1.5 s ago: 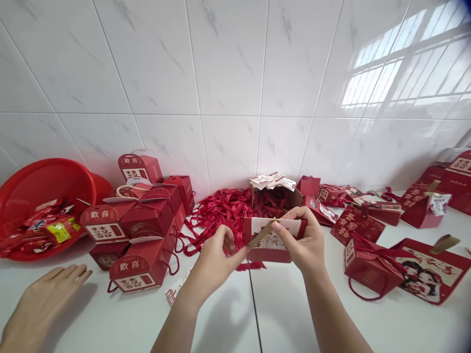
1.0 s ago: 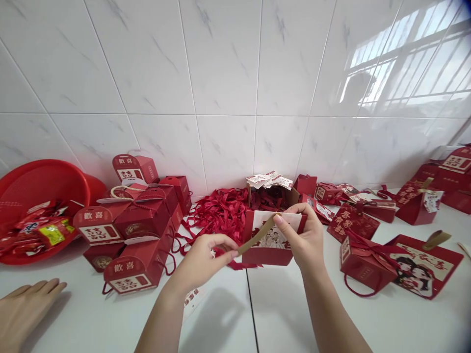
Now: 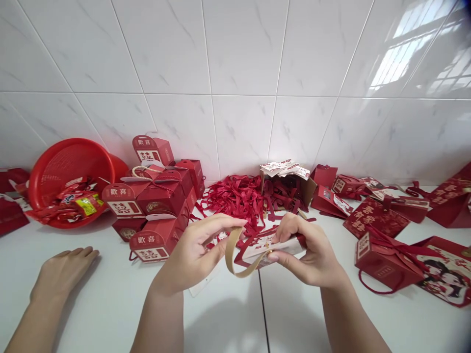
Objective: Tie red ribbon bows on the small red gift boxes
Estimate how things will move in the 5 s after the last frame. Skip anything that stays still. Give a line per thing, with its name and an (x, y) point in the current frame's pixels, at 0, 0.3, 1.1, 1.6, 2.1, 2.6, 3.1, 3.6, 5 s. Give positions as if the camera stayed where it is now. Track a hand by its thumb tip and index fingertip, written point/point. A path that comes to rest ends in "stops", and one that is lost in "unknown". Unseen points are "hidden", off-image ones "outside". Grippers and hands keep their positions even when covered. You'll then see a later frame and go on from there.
red gift box with white card and tan strap: (268, 249) (270, 248) (271, 251) (273, 249) (271, 246) (276, 233) (276, 232) (270, 238) (251, 260)
left hand: (232, 237)/(248, 227) (240, 227)/(252, 219) (264, 245)/(279, 238) (264, 249)/(286, 247) (264, 241)/(273, 238) (270, 261)/(279, 251) (270, 260)/(284, 264) (265, 262)/(274, 255) (255, 221)/(262, 217)
right hand: (270, 256)/(283, 246) (270, 251)/(283, 243) (268, 255)/(282, 246) (271, 257)/(287, 249) (272, 252)/(289, 244) (280, 253)/(299, 254) (285, 260)/(301, 264) (281, 258)/(299, 262) (250, 233)/(251, 226)

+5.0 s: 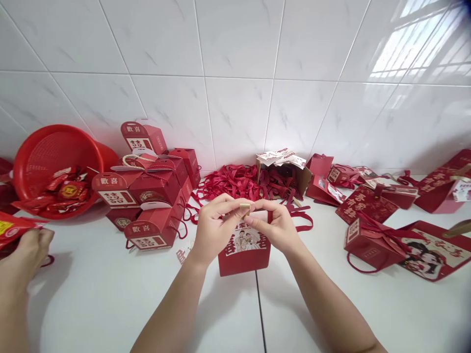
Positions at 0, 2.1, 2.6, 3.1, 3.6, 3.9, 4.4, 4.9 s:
red gift box with white card and tan strap: (244, 245) (354, 189) stops
small red gift box with cord handle: (152, 228) (160, 233) (235, 248) (236, 237) stops
red ribbon: hidden (285, 218) (281, 206) (351, 244) (286, 251) stops
left hand: (249, 208)/(256, 205) (159, 247)/(156, 212) (222, 261)/(246, 228) (218, 243)/(247, 221) (240, 228)/(246, 222) (239, 223)/(246, 223) (239, 221)/(246, 222) (244, 221)/(246, 223)
right hand: (244, 220)/(245, 213) (258, 243)/(257, 237) (278, 199)/(282, 201) (382, 199)/(378, 202) (258, 227)/(271, 230) (253, 224)/(263, 230) (252, 223)/(264, 228) (250, 221)/(255, 230)

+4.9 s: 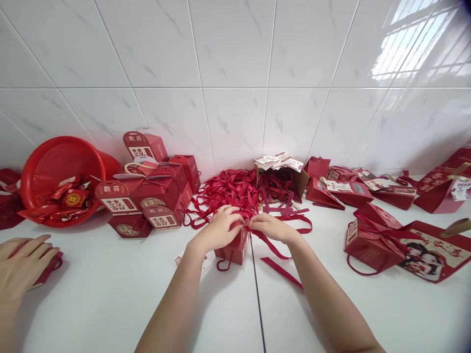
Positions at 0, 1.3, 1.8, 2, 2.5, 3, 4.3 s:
small red gift box with cord handle: (235, 242) hidden hidden hidden (246, 231) (259, 246) (257, 244)
red ribbon: (282, 255) (272, 250) (283, 220) (274, 240) (272, 253) (276, 256) (248, 222)
right hand: (248, 225)/(253, 234) (248, 218)/(244, 217) (348, 205)/(342, 205) (299, 200)/(295, 203) (252, 213)/(254, 219) (251, 225)/(261, 228) (253, 218)/(252, 217)

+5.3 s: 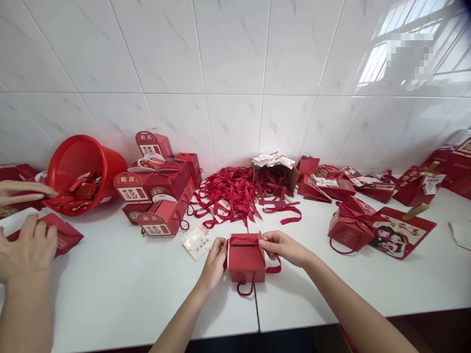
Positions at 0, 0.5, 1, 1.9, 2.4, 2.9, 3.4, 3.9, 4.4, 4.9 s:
red ribbon: (250, 242) (244, 246) (244, 241) (244, 253) (246, 250) (248, 247) stops
left hand: (229, 241)/(230, 250) (228, 245)/(221, 252) (234, 244)/(228, 245) (224, 253)/(221, 263) (220, 260)/(227, 261) (218, 246)/(216, 245) (202, 247)/(201, 237) (204, 249)/(203, 243) (199, 234)/(191, 236) (197, 246)/(192, 243)
right hand: (259, 241)/(269, 251) (258, 244)/(267, 252) (253, 241)/(262, 249) (265, 250)/(273, 261) (271, 257)/(269, 273) (284, 244)/(284, 247) (290, 245)/(291, 248) (289, 249)/(290, 252) (297, 241)/(303, 245) (296, 248)/(299, 250)

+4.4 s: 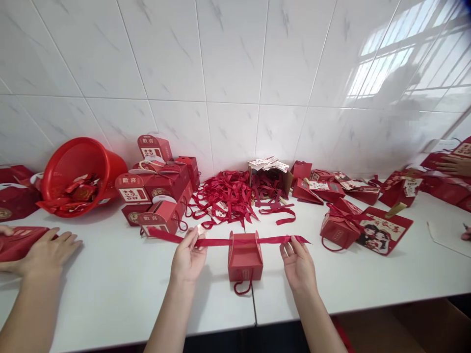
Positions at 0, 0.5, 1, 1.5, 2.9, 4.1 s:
small red gift box with cord handle: (245, 257) (245, 257) (247, 259) (247, 263) (243, 264) (255, 262)
red ribbon: (244, 241) (245, 242) (247, 241) (246, 243) (242, 221) (254, 253)
left hand: (199, 231)/(192, 233) (196, 244)/(192, 241) (197, 209)/(199, 207) (228, 195)/(228, 193) (238, 214)/(239, 201) (221, 249)/(219, 245)
right hand: (291, 237)/(296, 241) (290, 245)/(293, 247) (299, 211)/(297, 211) (272, 198)/(270, 198) (260, 221)/(246, 223) (293, 241)/(291, 235)

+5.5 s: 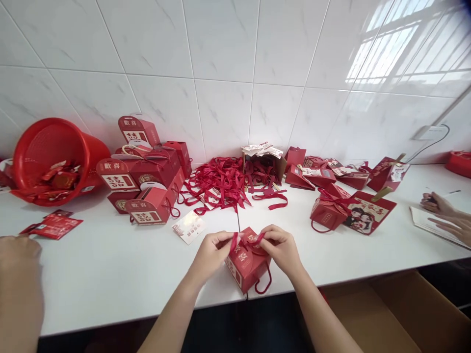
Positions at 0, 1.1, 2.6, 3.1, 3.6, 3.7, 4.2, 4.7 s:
small red gift box with cord handle: (247, 260) (244, 259) (304, 187) stops
red ribbon: (247, 241) (242, 244) (307, 180) stops
white card with red print: (189, 227) (189, 227) (191, 231) (242, 237) (250, 241) (251, 242) (242, 232) (276, 171)
white card with red print: (212, 195) (212, 195) (212, 195) (212, 195) (204, 190) (199, 183) (218, 199) (275, 170)
left hand: (240, 240)/(245, 242) (225, 243)/(228, 246) (195, 240)/(189, 230) (205, 202)/(205, 201) (196, 177)/(195, 177) (196, 175)/(194, 176) (206, 186)/(196, 177) (218, 218)/(210, 208)
right hand: (258, 238)/(256, 245) (260, 249)/(262, 251) (271, 230)/(280, 211) (247, 241)/(242, 238) (256, 241)/(253, 243) (255, 242)/(252, 244) (253, 228)/(245, 235) (283, 177)/(281, 174)

